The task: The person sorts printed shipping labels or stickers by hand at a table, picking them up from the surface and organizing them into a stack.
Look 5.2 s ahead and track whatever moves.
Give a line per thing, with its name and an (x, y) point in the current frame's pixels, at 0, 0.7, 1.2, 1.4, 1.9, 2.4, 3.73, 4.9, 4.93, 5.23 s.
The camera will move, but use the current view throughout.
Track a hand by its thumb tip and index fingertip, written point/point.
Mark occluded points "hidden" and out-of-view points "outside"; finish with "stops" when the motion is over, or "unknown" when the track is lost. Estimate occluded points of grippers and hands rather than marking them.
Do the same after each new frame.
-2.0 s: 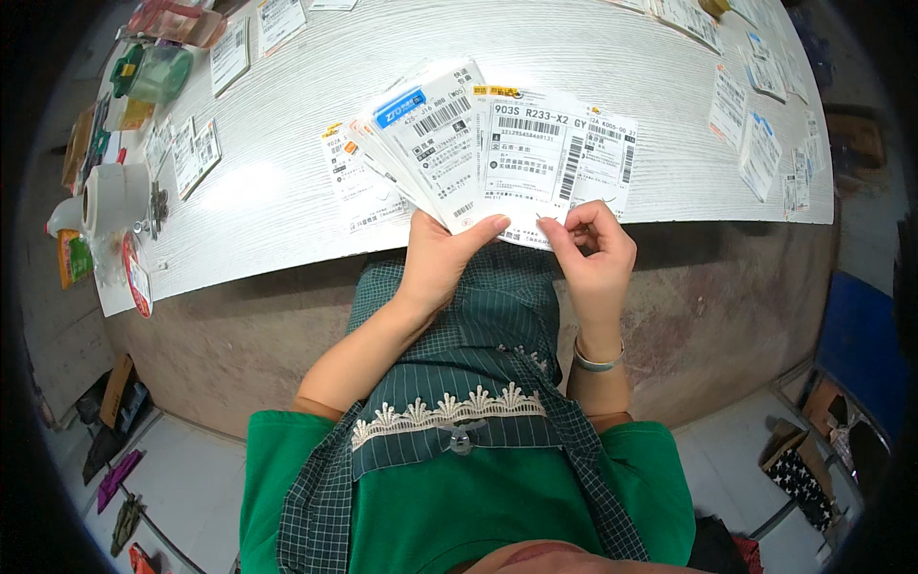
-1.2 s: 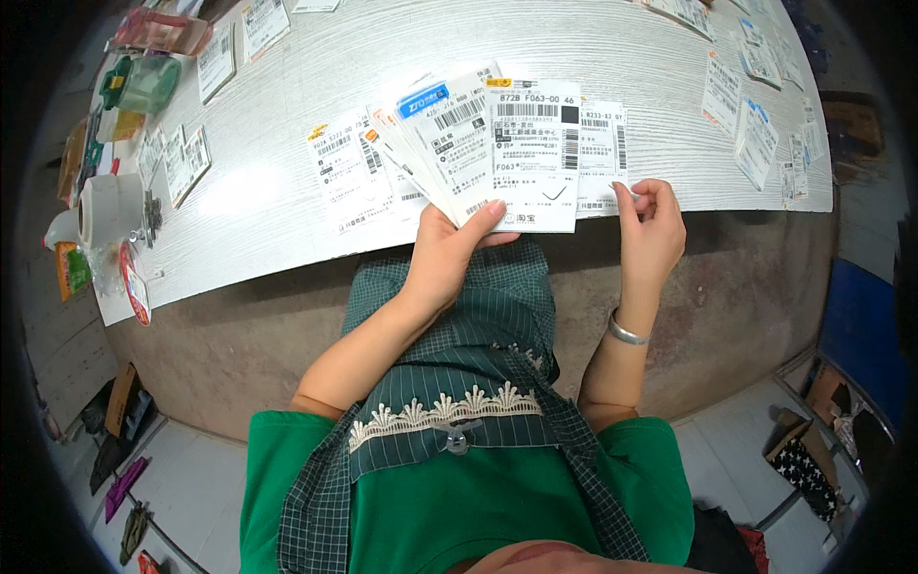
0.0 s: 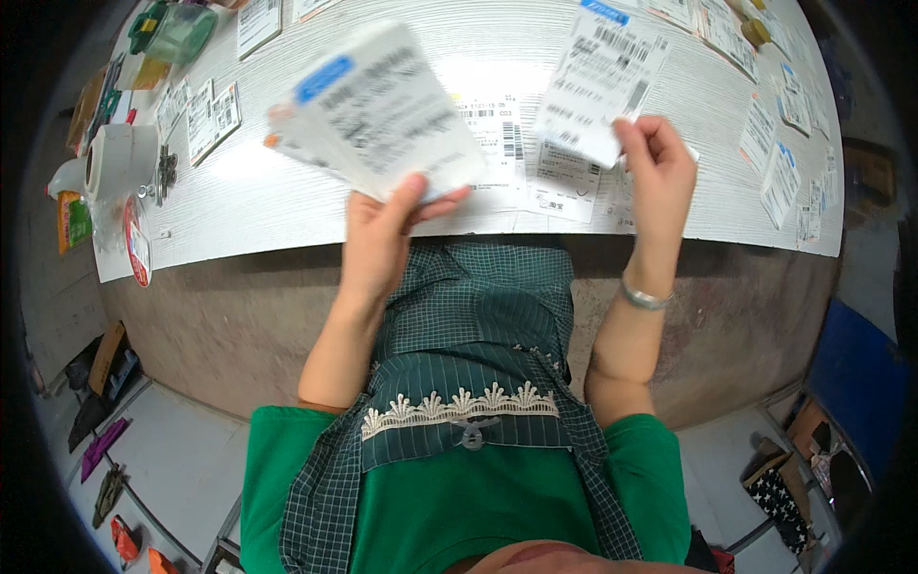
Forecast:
fanned stack of shipping labels: (376, 119) (330, 112) (364, 105) (366, 98) (374, 91) (350, 78) (345, 107) (340, 164) (348, 164) (368, 161)
blue-logo label with check mark: (600, 82) (575, 55) (581, 62) stops
blue-logo label 861 K22: (394, 115) (355, 105) (437, 98) (448, 91) (502, 46) (490, 46) stops
blue-logo label 471 A14: hidden hidden (364, 101) (369, 92) (382, 84) (423, 58) (420, 92) (388, 155) (406, 155) (444, 161)
blue-logo label 370 215: hidden hidden hidden hidden hidden (344, 70) (335, 103) (315, 170) (333, 166) (366, 164)
left hand: (417, 174)/(431, 156) (382, 153)/(376, 129) (446, 158)/(438, 134) (441, 148)/(438, 126) (420, 137)/(428, 120) (430, 122)/(423, 100) (401, 150)/(407, 129) (379, 206)/(380, 184) (388, 207)/(389, 184) (422, 212)/(425, 189)
right hand: (610, 128)/(613, 136) (604, 90)/(607, 94) (477, 143)/(499, 147) (482, 143)/(504, 150) (523, 87)/(541, 103) (473, 106)/(497, 112) (466, 138)/(487, 146) (468, 245)/(482, 246) (474, 239)/(488, 240) (488, 217)/(505, 222)

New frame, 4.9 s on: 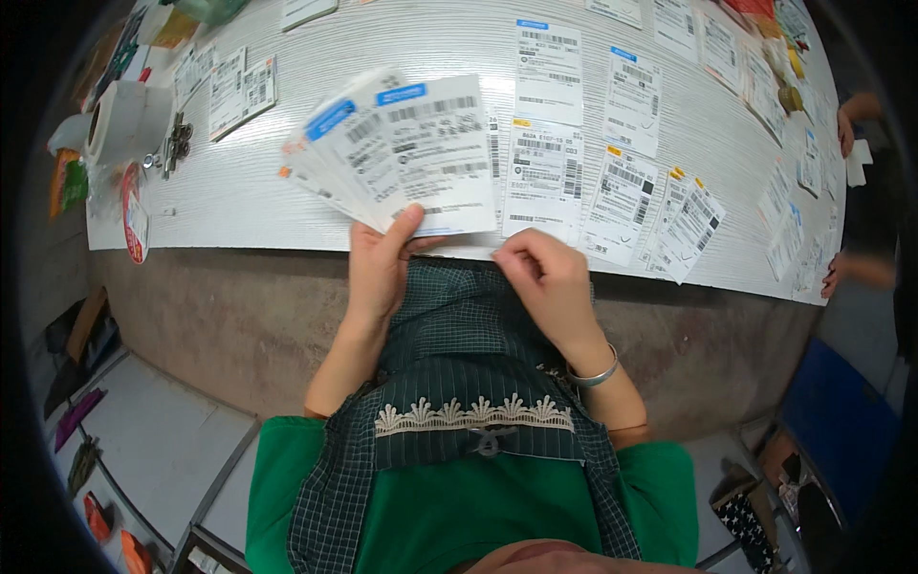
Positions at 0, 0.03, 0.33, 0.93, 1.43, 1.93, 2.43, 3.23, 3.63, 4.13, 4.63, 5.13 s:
fanned stack of shipping labels: (380, 155) (389, 157) (411, 156) (423, 159) (433, 162) (419, 170) (337, 150) (310, 142) (343, 130) (346, 141) (330, 137) (375, 127)
blue-logo label 471 A14: (438, 155) (456, 158) (496, 171) (515, 181) (548, 176) (560, 185) stops
blue-logo label 370 215: (359, 158) (379, 157) (417, 160) (434, 163) (447, 166) (496, 183) (750, 180) (507, 49) (499, 49) stops
blue-logo label 805 L10: hidden hidden hidden hidden hidden (428, 169) (347, 147) (322, 138) (354, 128) (419, 129) (508, 60) (798, 159)
blue-logo label 980Z B14: hidden hidden hidden hidden hidden hidden hidden hidden hidden (348, 139) (335, 132) (394, 125)
left hand: (417, 205)/(417, 181) (426, 207)/(427, 183) (461, 217)/(462, 193) unknown
right hand: (501, 255)/(513, 258) (508, 251)/(520, 253) (524, 231)/(539, 238) (535, 230)/(552, 249) (568, 213)/(590, 233) (524, 232)/(541, 243) (732, 222)/(727, 229) (532, 75)/(542, 90) (512, 95)/(535, 108) (458, 162)/(479, 167) (543, 103)/(549, 118) (795, 201)/(786, 213)

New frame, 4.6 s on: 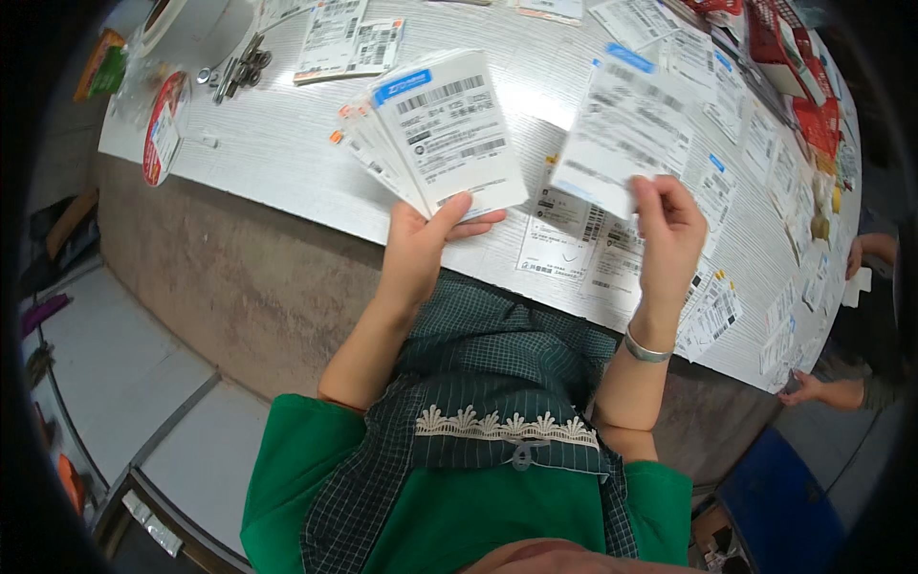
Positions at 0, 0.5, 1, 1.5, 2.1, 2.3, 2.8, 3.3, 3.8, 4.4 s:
fanned stack of shipping labels: (438, 136) (487, 144) (578, 158) (551, 130) (498, 130) (530, 125) (514, 102) (502, 93) (510, 87) (514, 90)
blue-logo label 805 L10: (625, 133) (806, 277) (818, 359) (787, 354) (740, 231) (663, 151) hidden hidden hidden hidden
blue-logo label 980Z B14: (452, 136) (513, 153) (606, 173) (576, 142) (535, 136) (563, 131) (586, 130) (621, 102) hidden hidden
blue-logo label 950 K9: hidden hidden hidden hidden hidden hidden (519, 107) (571, 117) hidden hidden
blue-logo label 575 K12: hidden hidden hidden hidden hidden hidden hidden (511, 94) (589, 107) hidden
blue-logo label 148 A74: hidden hidden hidden hidden hidden hidden hidden hidden (523, 86) (609, 110)
left hand: (466, 195)/(472, 175) (504, 210)/(507, 190) (577, 227)/(575, 208) (555, 197)/(548, 176) (522, 189)/(504, 163) (554, 185)/(543, 168) (559, 171)/(550, 148) (547, 150)/(538, 130) (552, 139)/(544, 121) (545, 140)/(540, 120)
right hand: (642, 183)/(640, 196) (793, 308)/(783, 315) (800, 377)/(793, 373) (767, 374)/(762, 369) (737, 262)/(732, 268) (674, 177)/(668, 188) (604, 158)/(606, 174) (598, 143)/(608, 156) (611, 137)/(621, 153) (617, 131)/(633, 144)

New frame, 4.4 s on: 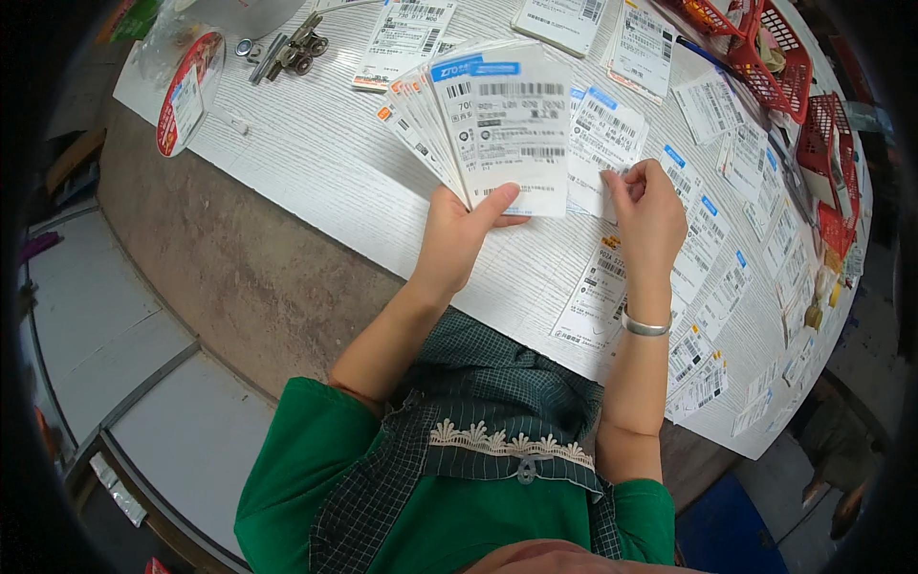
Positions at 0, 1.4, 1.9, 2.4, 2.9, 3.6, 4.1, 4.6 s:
fanned stack of shipping labels: (488, 132) (463, 124) (468, 121) (448, 146) (403, 274) (412, 285) (385, 271) (400, 307)
blue-logo shipping label: (459, 129) (577, 141) hidden hidden hidden hidden hidden hidden
blue-logo label 815C: hidden (481, 120) (588, 129) (609, 148) hidden hidden hidden hidden
blue-logo shipping label: hidden hidden (486, 119) (530, 166) (445, 302) (559, 291) stops
blue-logo shipping label: hidden hidden hidden (453, 146) (441, 209) (429, 284) (416, 296) (401, 310)
left hand: (515, 192)/(517, 164) (513, 186)/(513, 158) (512, 183)/(514, 158) (499, 221)/(501, 188) (427, 326)/(432, 298) (429, 335)/(428, 298) (393, 273)/(382, 222) (400, 332)/(402, 279)
right hand: (611, 176)/(628, 192) (585, 180)/(603, 205) (598, 173)/(613, 189) (548, 219)/(565, 224) (473, 341)/(492, 342) (536, 343)/(562, 314) (424, 287)/(423, 280) (446, 345)/(454, 317)

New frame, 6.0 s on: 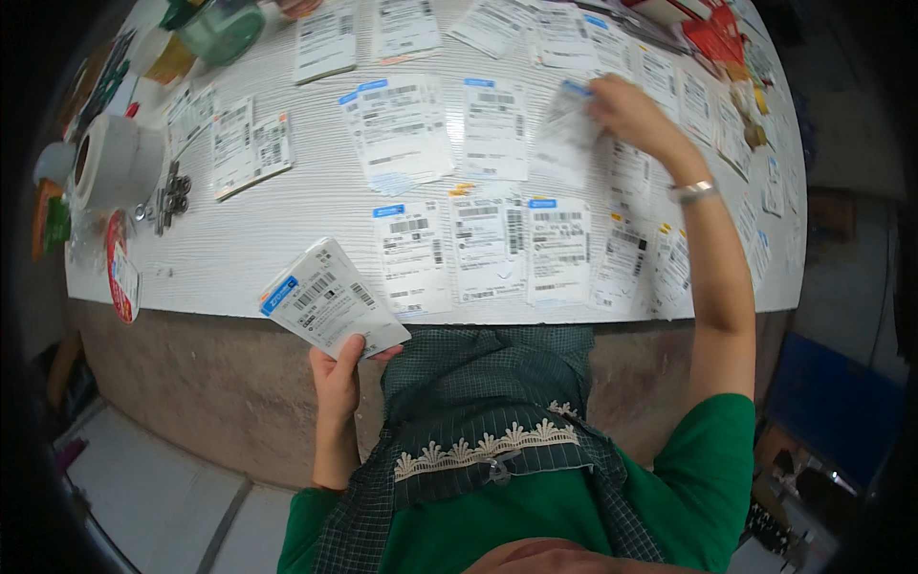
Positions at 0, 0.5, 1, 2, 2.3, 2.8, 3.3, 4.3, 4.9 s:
fanned stack of shipping labels: (333, 301) (314, 293) (365, 291) (495, 260) (496, 219) (461, 213) (560, 263) (640, 265) (620, 266)
blue-logo label 861 K22: (568, 133) (411, 123) stops
blue-logo shipping label: (337, 301) (324, 291) (416, 293) hidden hidden hidden hidden hidden hidden
blue-logo shipping label: hidden hidden (337, 298) (605, 201) (630, 159) (638, 158) stops
blue-logo label 835 R12: hidden hidden hidden (508, 268) (549, 231) (718, 214) (707, 293) (702, 276) (702, 276)
left hand: (356, 335)/(364, 314) (347, 333)/(338, 305) (425, 338)/(404, 309) (523, 305)/(517, 275) (548, 277)/(531, 238) (496, 265)/(483, 241) (575, 317)/(564, 289) (648, 319)/(638, 288) (637, 320)/(628, 291)
right hand: (596, 111)/(596, 87) (410, 84)/(403, 61) (455, 342)/(473, 331) (622, 242)/(629, 263) (643, 188)/(652, 201) (714, 244)/(715, 252) (706, 310)/(702, 315) (675, 305)/(683, 312) (667, 311)/(670, 316)

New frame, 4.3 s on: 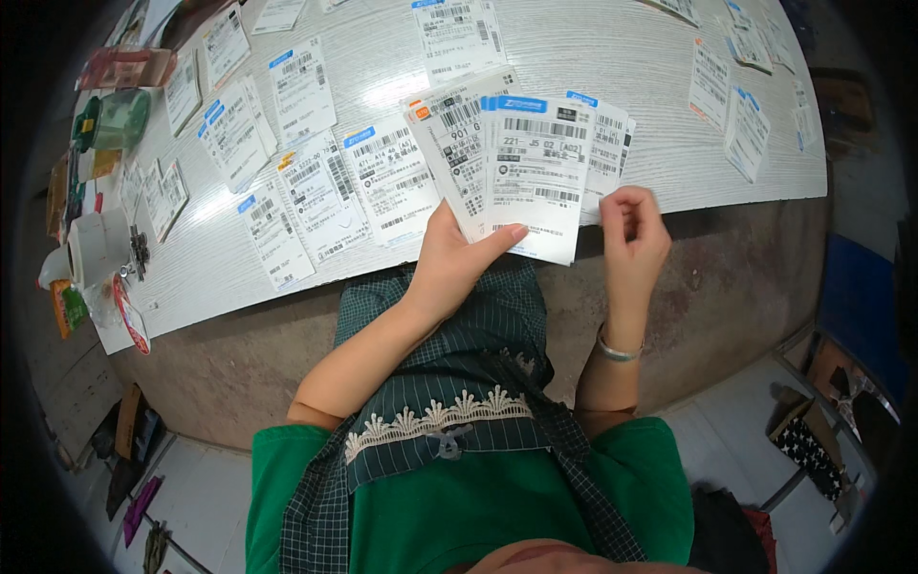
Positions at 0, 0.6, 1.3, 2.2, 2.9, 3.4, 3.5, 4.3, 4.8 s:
fanned stack of shipping labels: (488, 161) (457, 172) (269, 182) (349, 120) (366, 110) (365, 88) (377, 81) (440, 71) (429, 111)
blue-logo label 221 J5: (538, 179) (542, 181) (410, 42) (454, 23) stops
blue-logo shipping label: hidden hidden (267, 175) (413, 94) (554, 28) (530, 17) (530, 17) hidden hidden
blue-logo label 805 L20: hidden hidden hidden hidden (456, 90) (456, 69) (488, 67) hidden hidden
blue-logo label 296 W9: hidden hidden hidden (369, 110) (385, 103) (381, 84) (402, 74) (548, 40) (543, 33)
orange-logo label 901 017: hidden hidden hidden (328, 131) (341, 123) (337, 101) (346, 95) (441, 71) (506, 108)
left hand: (520, 228)/(508, 192) (500, 234)/(492, 200) (299, 218)/(304, 194) (409, 164)/(412, 139) (423, 152)/(424, 131) (423, 126)/(421, 105) (442, 124)/(437, 100) (484, 115)/(486, 96) (472, 162)/(475, 139)
right hand: (590, 202)/(608, 209) (554, 211)/(565, 217) (415, 48)/(432, 57) (485, 133)/(499, 142) (604, 75)/(605, 93) (562, 58)/(569, 65) (516, 101)/(532, 112) (574, 57)/(597, 71) (523, 146)/(550, 162)

